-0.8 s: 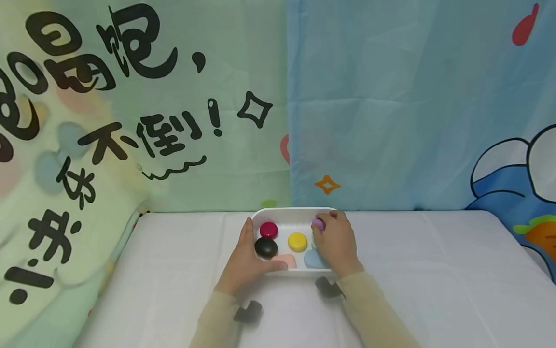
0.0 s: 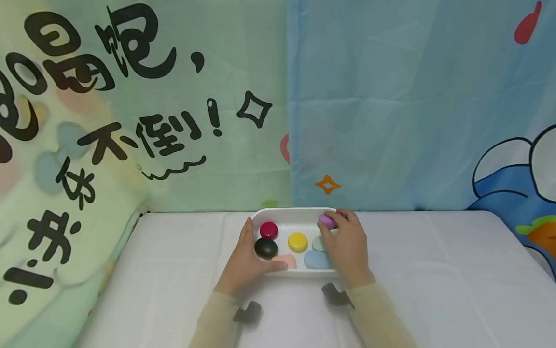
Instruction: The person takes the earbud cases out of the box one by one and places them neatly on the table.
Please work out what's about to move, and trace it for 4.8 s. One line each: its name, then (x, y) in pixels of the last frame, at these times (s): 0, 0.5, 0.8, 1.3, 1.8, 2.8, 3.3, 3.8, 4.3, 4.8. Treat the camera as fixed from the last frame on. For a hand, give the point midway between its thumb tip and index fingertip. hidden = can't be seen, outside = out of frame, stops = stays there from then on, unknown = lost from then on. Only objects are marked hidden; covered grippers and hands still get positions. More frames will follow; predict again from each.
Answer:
purple earbud case: (328, 221) (340, 219) (350, 217) (359, 218) (364, 220) (366, 227) stops
right hand: (337, 215) (351, 214) (360, 211) (369, 212) (375, 213) (375, 220) (377, 219) (375, 212) (350, 215) (332, 224)

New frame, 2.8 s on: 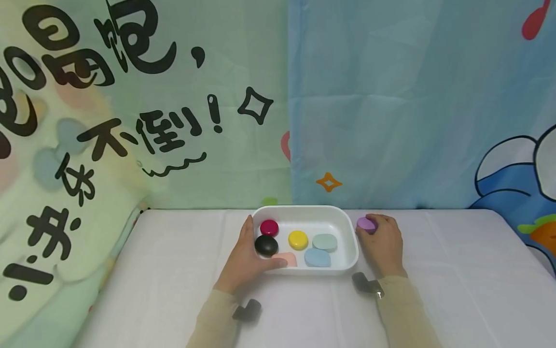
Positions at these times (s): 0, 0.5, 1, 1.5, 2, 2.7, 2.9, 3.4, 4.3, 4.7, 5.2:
mint green earbud case: (325, 243) (325, 243) (325, 243) (325, 243) (325, 243) (325, 243) (325, 243) (315, 239) (318, 238) (319, 234) (327, 226)
right hand: (376, 218) (378, 217) (376, 211) (351, 214) (333, 222) (332, 230) (331, 231) (331, 234) (334, 232) (334, 227) (339, 219)

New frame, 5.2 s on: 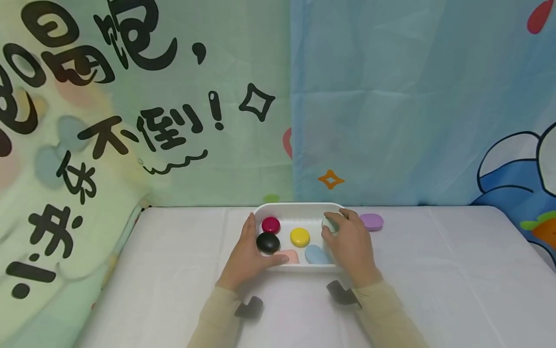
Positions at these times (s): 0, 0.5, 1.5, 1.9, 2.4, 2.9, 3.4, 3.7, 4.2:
mint green earbud case: (330, 223) (340, 218) (368, 215) (380, 212) (392, 211) (395, 215) (395, 219) stops
right hand: (341, 217) (350, 211) (376, 208) (387, 206) (399, 206) (403, 208) (402, 213) (403, 213) (405, 210)

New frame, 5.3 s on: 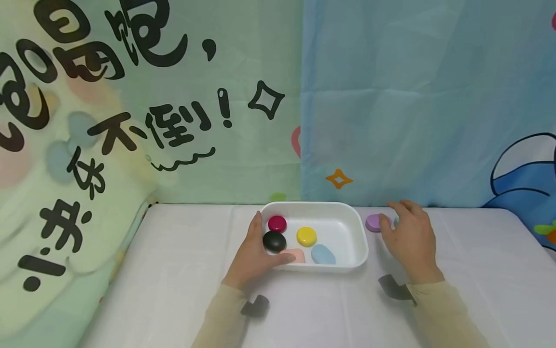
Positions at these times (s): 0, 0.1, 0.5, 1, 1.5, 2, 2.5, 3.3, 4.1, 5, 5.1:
right hand: (397, 208) (395, 208) (385, 210) (368, 215) (357, 218) (348, 224) (338, 231) (329, 244) (332, 248) (338, 241) (339, 241)

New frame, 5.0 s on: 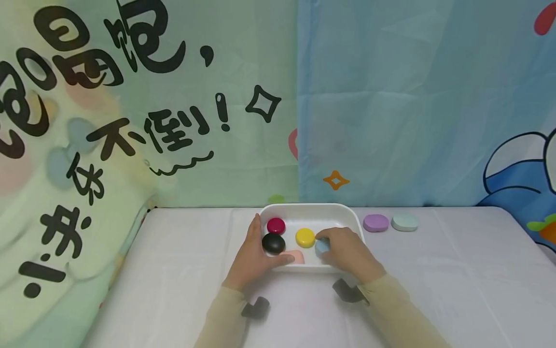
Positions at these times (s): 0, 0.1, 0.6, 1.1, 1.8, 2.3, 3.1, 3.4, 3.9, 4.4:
light blue earbud case: (323, 246) (324, 245) (332, 236) (342, 229) (364, 223) (380, 222) (413, 223) (421, 223) stops
right hand: (336, 242) (337, 241) (343, 232) (353, 223) (375, 218) (394, 219) (426, 222) (432, 218) stops

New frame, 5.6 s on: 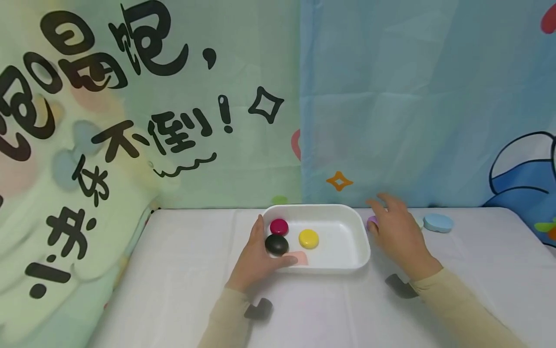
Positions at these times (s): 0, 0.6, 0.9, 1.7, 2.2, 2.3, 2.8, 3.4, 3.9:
right hand: (381, 209) (354, 218) (342, 221) (325, 227) (320, 230) (320, 232) (321, 234) (321, 233) (325, 228)

